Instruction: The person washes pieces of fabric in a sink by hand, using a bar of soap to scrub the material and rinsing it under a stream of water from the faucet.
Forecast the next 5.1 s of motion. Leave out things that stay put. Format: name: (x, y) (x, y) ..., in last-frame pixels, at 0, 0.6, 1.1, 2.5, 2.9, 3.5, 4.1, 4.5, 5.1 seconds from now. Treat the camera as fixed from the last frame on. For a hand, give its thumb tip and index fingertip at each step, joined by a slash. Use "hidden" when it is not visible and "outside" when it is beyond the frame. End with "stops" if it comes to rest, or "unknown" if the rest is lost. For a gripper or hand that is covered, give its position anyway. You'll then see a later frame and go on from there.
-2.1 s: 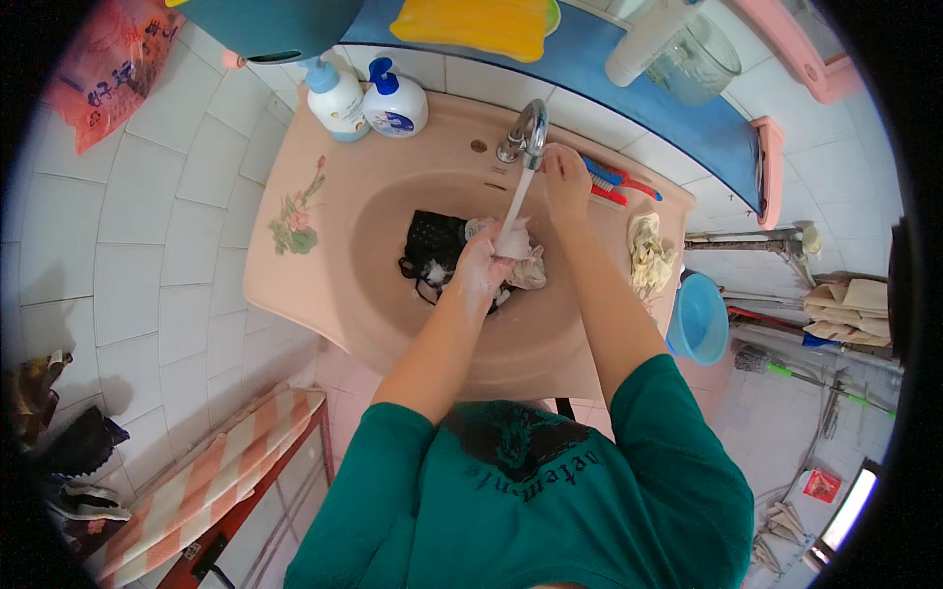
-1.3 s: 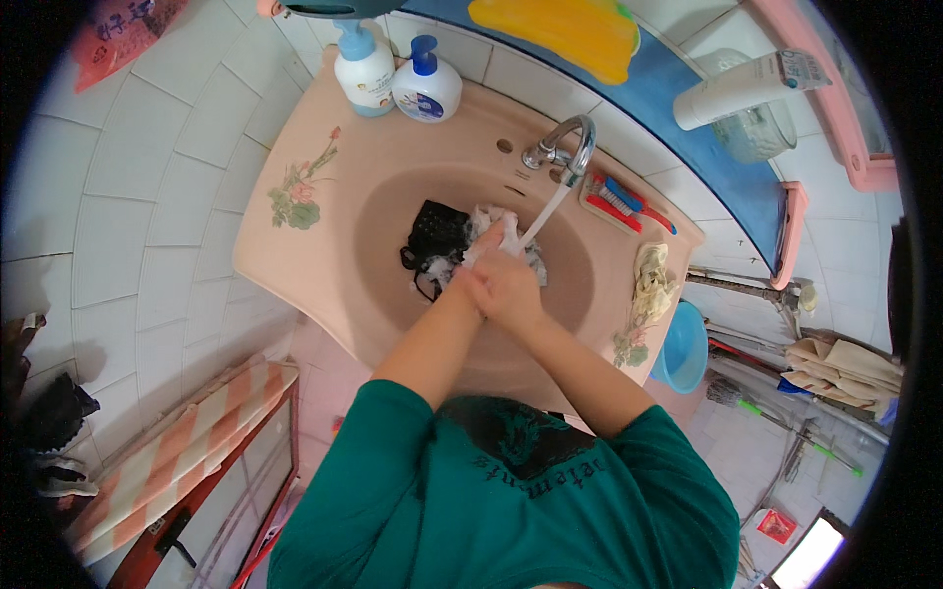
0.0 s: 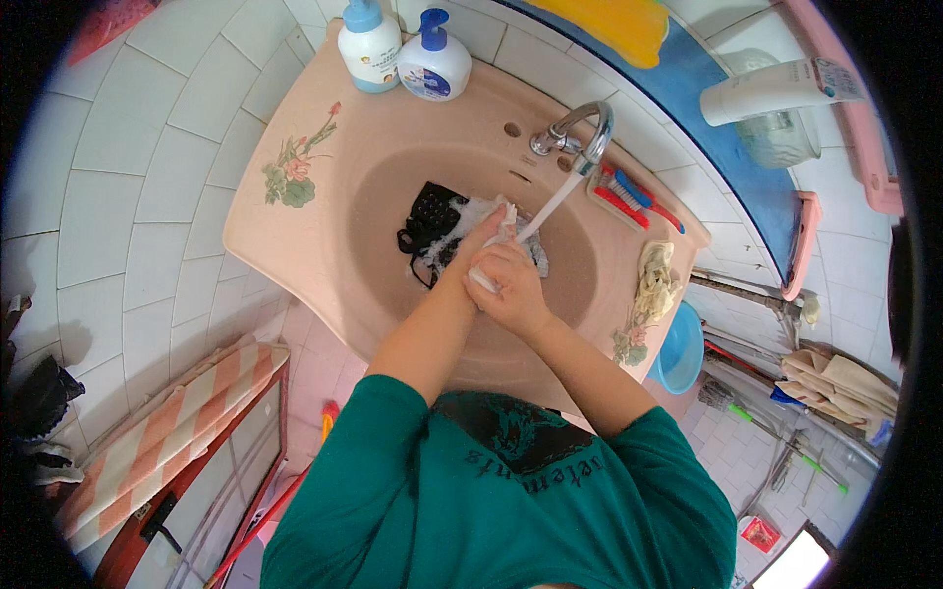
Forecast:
pale beige fabric garment: (500, 240) (513, 254) (501, 253) (505, 242) (498, 222) (500, 239) (502, 251) (508, 243) (501, 235)
left hand: (504, 208)/(513, 222) (515, 226)/(526, 227) (471, 188)/(507, 211) (475, 212)/(505, 218) (468, 196)/(510, 203) (493, 210)/(509, 228) (474, 207)/(506, 211) (466, 206)/(493, 234) (483, 214)/(505, 225)
right hand: (471, 279)/(483, 275) (518, 222)/(530, 231) (496, 219)/(490, 212) (514, 213)/(515, 224) (499, 245)/(506, 226) (478, 256)/(493, 264) (508, 213)/(519, 212) (513, 202)/(526, 205) (484, 249)/(489, 246)

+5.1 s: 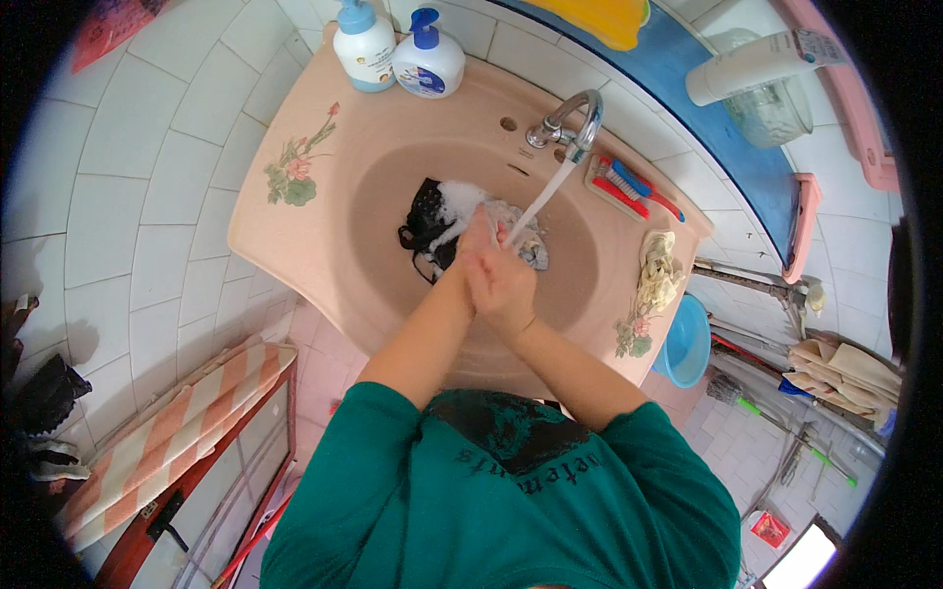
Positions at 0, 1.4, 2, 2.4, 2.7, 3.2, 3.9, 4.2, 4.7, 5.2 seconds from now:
pale beige fabric garment: (501, 228) (520, 251) (493, 238) (501, 233) (514, 246) (511, 228) (506, 222) (502, 237) (519, 247) (495, 229)
left hand: (483, 209)/(506, 219) (504, 215)/(523, 215) (466, 200)/(486, 198) (494, 212)/(524, 217) (506, 204)/(525, 210) (494, 205)/(519, 215) (474, 202)/(506, 205) (498, 193)/(518, 200) (499, 204)/(522, 208) (497, 200)/(507, 203)
right hand: (484, 242)/(489, 240) (507, 215)/(516, 221) (507, 222)/(505, 212) (488, 247)/(502, 237) (501, 213)/(511, 218) (501, 222)/(509, 224) (508, 240)/(519, 212) (472, 259)/(487, 252) (508, 211)/(522, 210) (512, 203)/(510, 185)

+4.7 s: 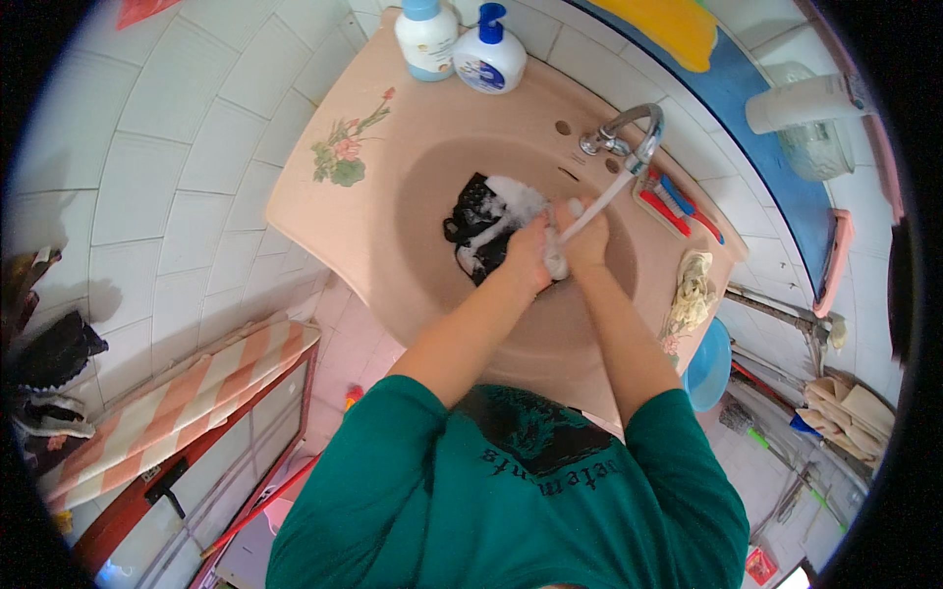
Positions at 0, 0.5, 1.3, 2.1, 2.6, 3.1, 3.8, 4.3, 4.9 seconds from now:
pale beige fabric garment: (556, 250) (534, 230) hidden (512, 236) (541, 199) hidden hidden hidden (503, 211)
white bottle with dark blue pump: (489, 57) (489, 57) (489, 57) (472, 93) (298, 194) (306, 198) stops
white bottle with light blue pump: (426, 37) (426, 37) (426, 37) (426, 37) (426, 37) (410, 50) (301, 134) stops
left hand: (538, 205)/(560, 211) (539, 201)/(547, 205) (546, 258)/(535, 240) (521, 220)/(524, 216) (536, 185)/(542, 181) (525, 209)/(546, 213) (509, 203)/(523, 201) (506, 214)/(526, 211) (509, 206)/(515, 197)
right hand: (547, 213)/(561, 213) (553, 205)/(551, 187) (287, 198)/(283, 159) (459, 107)/(506, 77) (313, 208)/(325, 147) (396, 64)/(453, 25) (469, 94)/(510, 77) (308, 77)/(319, 59) (540, 123)/(584, 123)

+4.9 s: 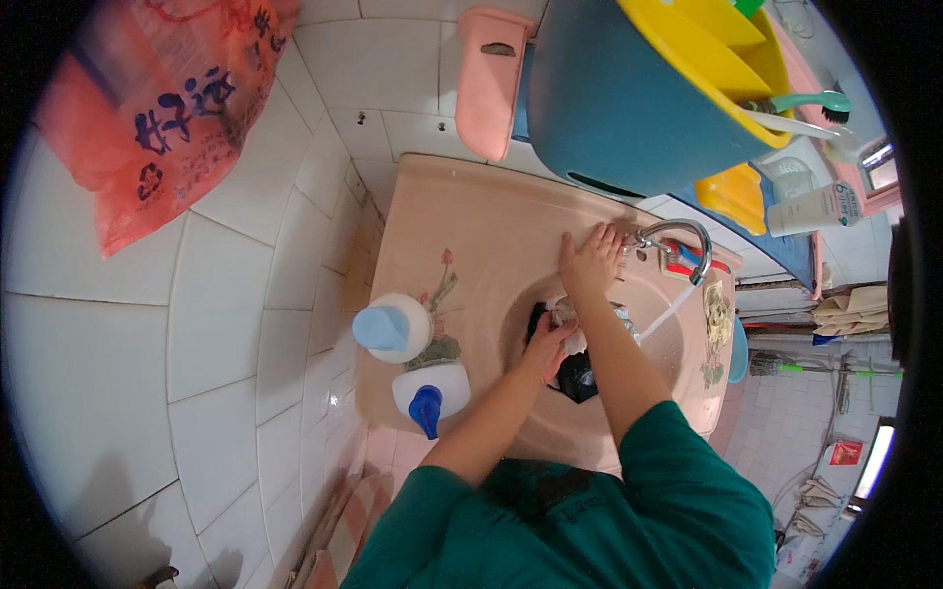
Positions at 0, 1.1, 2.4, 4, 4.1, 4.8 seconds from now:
pale beige fabric garment: (566, 324) (575, 327) (590, 338) (627, 332) (627, 333) (616, 331)
white bottle with dark blue pump: (430, 395) (430, 395) (430, 395) (430, 395) (430, 395) (563, 215)
left hand: (573, 319)/(568, 306) (572, 318)/(575, 308) (591, 314)/(605, 321) (620, 310)/(620, 303) stops
right hand: (572, 236)/(606, 222) (613, 305)/(619, 286) (585, 342)/(589, 345) (503, 392)/(496, 335) (488, 398)/(477, 339) (563, 244)/(579, 197)

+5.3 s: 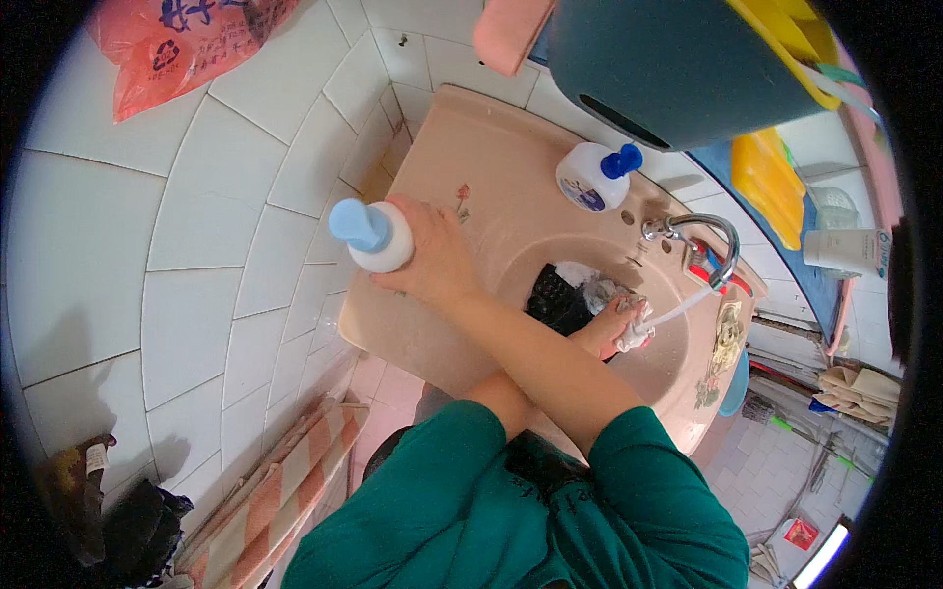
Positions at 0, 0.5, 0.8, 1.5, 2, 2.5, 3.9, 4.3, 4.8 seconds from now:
pale beige fabric garment: (634, 324) (633, 321) (622, 309) (609, 328) (601, 311) (599, 304) (606, 311) (614, 302) (607, 308)
white bottle with light blue pump: (379, 237) (503, 139) stops
left hand: (640, 299)/(631, 293) (623, 288)/(633, 293) (614, 286)/(635, 295) (609, 283)/(621, 298) (597, 291)/(613, 301) (576, 277)/(589, 279) (612, 296)/(610, 270) (604, 301)/(605, 273) (620, 274)/(614, 279)
right hand: (382, 272)/(402, 197) (518, 208)/(551, 170) (637, 305)/(642, 303) (622, 300)/(618, 303) (607, 312)/(601, 312) (615, 308)/(612, 299) (628, 284)/(610, 293) (635, 322)/(635, 302) (630, 314)/(640, 291)

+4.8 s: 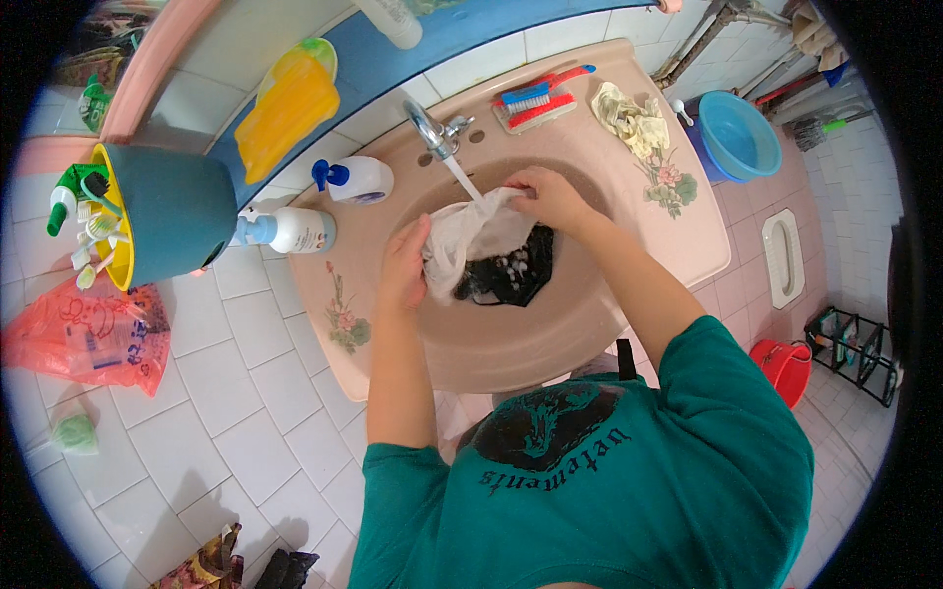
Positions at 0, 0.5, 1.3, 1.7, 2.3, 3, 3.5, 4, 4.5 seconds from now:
pale beige fabric garment: (471, 236) (463, 218) (476, 248) (481, 243) (470, 252) (477, 235) (484, 237) (479, 234) (480, 246)
left hand: (425, 218)/(441, 218) (431, 238)/(452, 233) (477, 221)/(493, 220) (478, 219)/(496, 211) (459, 213)/(477, 206) (478, 222)/(495, 213) (453, 221)/(477, 210) (470, 215)/(490, 210) (467, 224)/(483, 216)
right hand: (515, 210)/(505, 186) (485, 209)/(468, 183) (468, 243)/(479, 247) (474, 219)/(490, 225) (454, 292)/(455, 279) (462, 240)/(475, 239) (467, 217)/(470, 212) (468, 232)/(475, 235) (463, 232)/(472, 234)

